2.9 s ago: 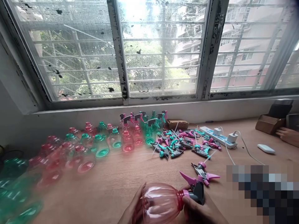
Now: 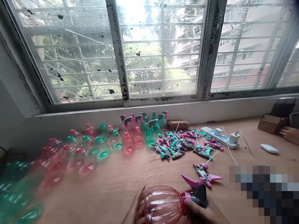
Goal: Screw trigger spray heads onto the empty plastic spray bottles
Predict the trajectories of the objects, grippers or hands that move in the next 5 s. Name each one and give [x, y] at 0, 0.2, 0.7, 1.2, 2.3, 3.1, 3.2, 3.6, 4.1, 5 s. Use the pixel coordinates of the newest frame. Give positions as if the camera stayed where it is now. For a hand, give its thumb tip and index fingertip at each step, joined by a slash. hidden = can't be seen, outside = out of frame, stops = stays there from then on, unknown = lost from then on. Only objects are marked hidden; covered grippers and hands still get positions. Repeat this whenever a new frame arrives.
left hand: [139, 193]/[147, 186] [142, 199]/[146, 185] [145, 214]/[146, 186] [145, 206]/[146, 187] [147, 219]/[145, 184] [140, 190]/[150, 186] [142, 193]/[148, 183] [141, 192]/[148, 185] [141, 190]/[154, 189] [141, 190]/[149, 190]

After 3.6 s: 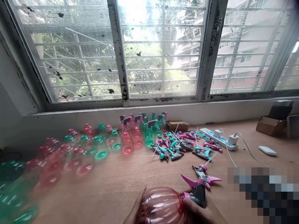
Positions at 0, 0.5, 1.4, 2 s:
left hand: [139, 193]/[146, 186] [140, 191]/[153, 191] [139, 191]/[147, 191] [146, 207]/[147, 186]
right hand: [185, 196]/[183, 195] [186, 197]/[183, 195] [184, 201]/[182, 199] [186, 204]/[182, 201]

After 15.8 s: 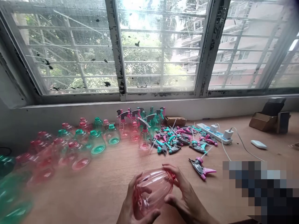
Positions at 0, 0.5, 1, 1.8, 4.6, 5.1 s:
pink translucent ribbed bottle: [153, 192] [151, 183] [148, 182] [147, 184] [142, 192] [144, 195]
pink and gray trigger spray head: [199, 169] [195, 166] [213, 165] [209, 170] [177, 169] [182, 176]
left hand: [154, 208]/[139, 174] [151, 195]/[137, 173] [143, 189]/[138, 174] [138, 189]/[136, 173] [122, 184]/[142, 188] [123, 187]/[145, 189]
right hand: [164, 196]/[163, 168] [192, 167]/[187, 160] [219, 159]/[208, 155] [212, 159]/[201, 157] unknown

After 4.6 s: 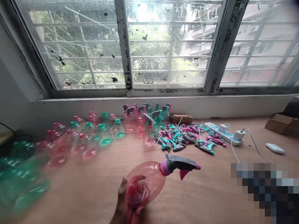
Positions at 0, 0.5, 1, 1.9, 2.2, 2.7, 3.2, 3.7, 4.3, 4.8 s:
pink translucent ribbed bottle: [145, 183] [147, 186] [146, 183] [154, 181] [154, 184] [155, 187] [156, 186] [156, 184] stops
pink and gray trigger spray head: [180, 165] [185, 171] [179, 168] [188, 187] [187, 191] [188, 192] [189, 191] stops
left hand: [126, 174]/[145, 179] [128, 177]/[148, 181] [127, 178]/[146, 176] [143, 191]/[138, 166] [150, 198]/[139, 167] [154, 205]/[139, 167] [148, 202]/[143, 168] [151, 203]/[143, 166] stops

